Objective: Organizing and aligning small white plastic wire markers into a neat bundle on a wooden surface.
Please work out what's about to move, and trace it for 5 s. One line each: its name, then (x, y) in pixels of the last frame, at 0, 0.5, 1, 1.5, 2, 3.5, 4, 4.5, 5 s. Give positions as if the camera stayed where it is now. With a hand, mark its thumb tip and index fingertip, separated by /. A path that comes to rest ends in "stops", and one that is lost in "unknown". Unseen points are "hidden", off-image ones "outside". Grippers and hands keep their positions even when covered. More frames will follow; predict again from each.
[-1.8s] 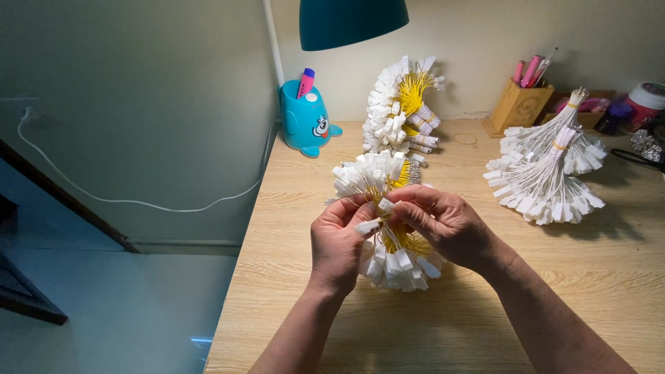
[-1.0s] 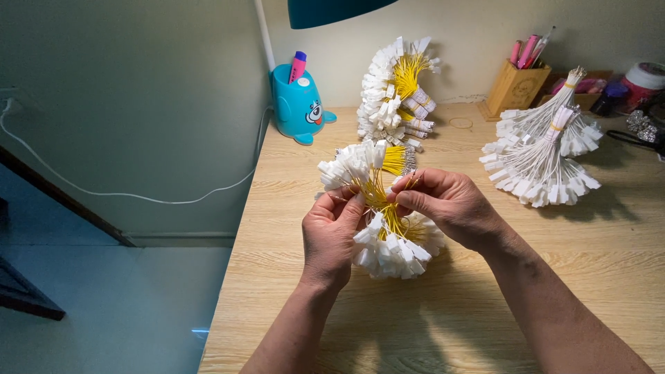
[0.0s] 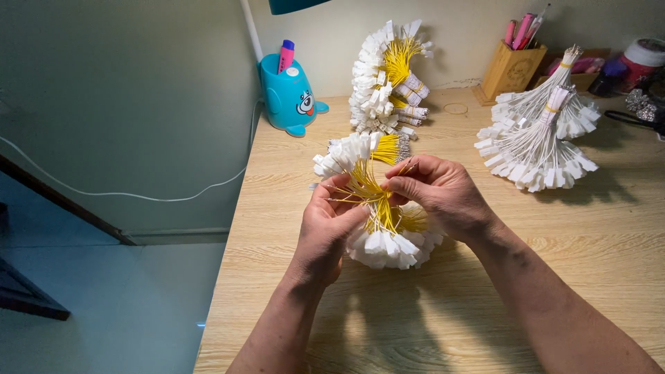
yellow and white wire bundle with white plastic tips: (380, 202) (387, 203) (388, 204) (395, 196) (391, 197) (393, 203) (393, 207) stops
left hand: (375, 209)/(351, 177) (385, 231)/(368, 175) (393, 235)/(383, 175) (372, 208)/(325, 161) (364, 193)/(329, 168) (367, 197)/(350, 170) (351, 188)/(365, 185) (350, 191)/(343, 178) (351, 184)/(360, 187)
right hand: (389, 181)/(386, 174) (380, 194)/(375, 193) (373, 206)/(373, 207) (403, 167)/(398, 167) (383, 199)/(381, 193) (377, 197)/(379, 194) (384, 189)/(385, 191) (387, 176)/(388, 180) (381, 196)/(380, 193)

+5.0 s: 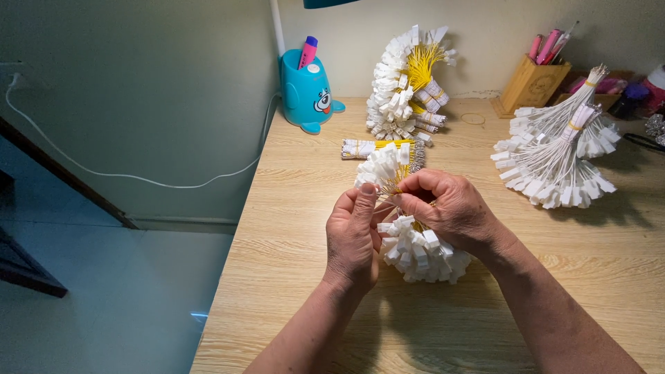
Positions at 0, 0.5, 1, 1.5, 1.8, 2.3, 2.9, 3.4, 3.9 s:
left hand: (369, 185)/(376, 189) (363, 186)/(381, 191) (361, 186)/(375, 194) (360, 186)/(374, 196) (363, 187)/(376, 196) (364, 187)/(376, 197) (383, 188)/(381, 198) (359, 181)/(383, 194) (357, 185)/(378, 195)

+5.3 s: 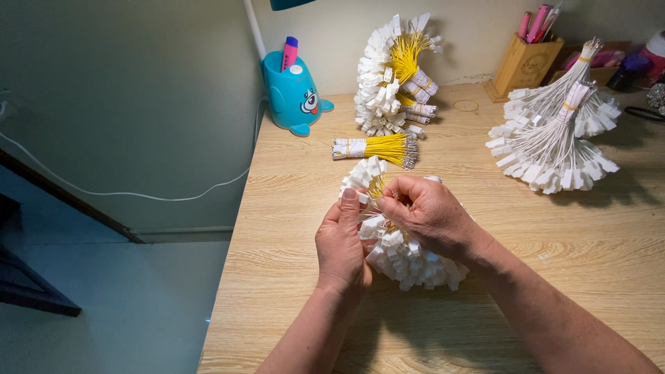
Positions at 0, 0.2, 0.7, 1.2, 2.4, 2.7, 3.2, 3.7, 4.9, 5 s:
yellow and white wire bundle with white plastic tips: (397, 226) (397, 227) (399, 227) (397, 228) (402, 227) (409, 227) (410, 231) (411, 228) (381, 201) (379, 203)
left hand: (349, 191)/(363, 198) (356, 190)/(367, 195) (353, 191)/(365, 196) (360, 193)/(368, 196) (358, 192)/(372, 197) (365, 200)/(371, 190) (379, 210)/(367, 187) (377, 218)/(365, 179) (350, 185)/(335, 168) (347, 187)/(341, 168)
right hand: (383, 203)/(385, 210) (382, 201)/(384, 209) (379, 202)/(381, 208) (380, 201)/(381, 208) (388, 204)/(384, 211) (388, 203)/(383, 208) (390, 239)/(390, 243) (396, 227)/(395, 225) (376, 220)/(370, 216) (372, 221)/(373, 217)

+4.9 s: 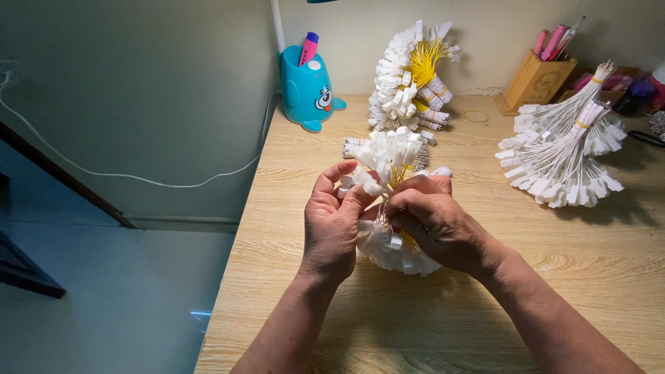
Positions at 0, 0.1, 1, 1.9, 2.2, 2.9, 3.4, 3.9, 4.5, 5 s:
yellow and white wire bundle with white plastic tips: (397, 202) (395, 203) (403, 210) (403, 210) (403, 212) (402, 218) (405, 218) (407, 218) (406, 221) (408, 223)
left hand: (368, 184)/(353, 165) (364, 185)/(358, 166) (378, 180)/(370, 164) (367, 175)/(362, 171) (363, 178)/(364, 168) (372, 176)/(358, 177) (372, 178)/(368, 167) (374, 184)/(366, 163) (369, 184)/(363, 171) (372, 182)/(365, 173)
right hand: (391, 219)/(385, 215) (386, 220)/(387, 217) (406, 191)/(406, 193) (410, 191)/(409, 193) (408, 197)/(406, 197) (395, 220)/(390, 224) (396, 211)/(392, 215) (402, 206)/(400, 207) (399, 201)/(398, 204) (397, 197)/(396, 199)

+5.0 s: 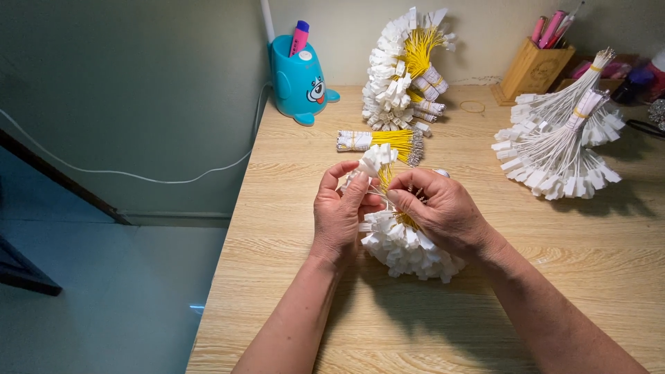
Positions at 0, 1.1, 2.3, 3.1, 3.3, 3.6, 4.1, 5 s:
yellow and white wire bundle with white plastic tips: (402, 216) (408, 221) (408, 224) (410, 228) stops
left hand: (364, 174)/(357, 165) (360, 175)/(360, 173) (367, 178)/(364, 173) (367, 178)/(365, 177) (364, 178)/(365, 178) (367, 178)/(366, 177) (390, 209)/(377, 162) (365, 182)/(365, 177)
right hand: (390, 190)/(389, 191) (393, 193)/(399, 199) (389, 199)/(398, 208) (392, 202)/(400, 214) (389, 202)/(399, 214) (390, 200)/(397, 211) (390, 200)/(396, 208) (385, 206)/(389, 212)

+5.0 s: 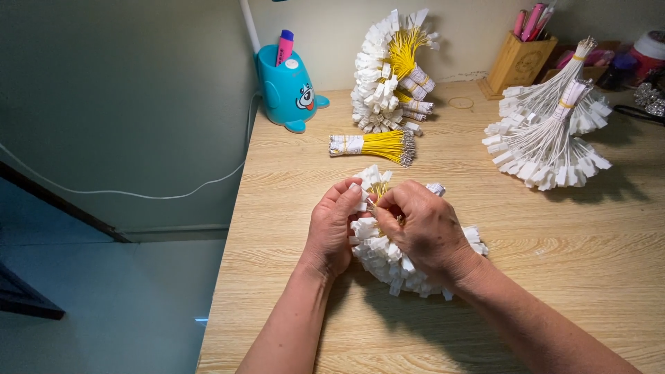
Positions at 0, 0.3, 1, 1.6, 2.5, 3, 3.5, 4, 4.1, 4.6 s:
left hand: (359, 186)/(359, 181) (361, 186)/(362, 180) (371, 189)/(370, 181) (373, 191)/(374, 182) (370, 197)/(360, 181) (371, 197)/(360, 188) (366, 193)/(360, 189) (379, 215)/(364, 185) (377, 207)/(362, 189) (374, 201)/(362, 188)
right hand: (380, 209)/(385, 215) (381, 206)/(387, 209) (382, 207)/(386, 208) (384, 202)/(388, 210) (382, 211)/(379, 209) (381, 211)/(377, 207) (384, 207)/(380, 211) (384, 195)/(381, 195) (386, 195)/(383, 196) (388, 203)/(388, 201)

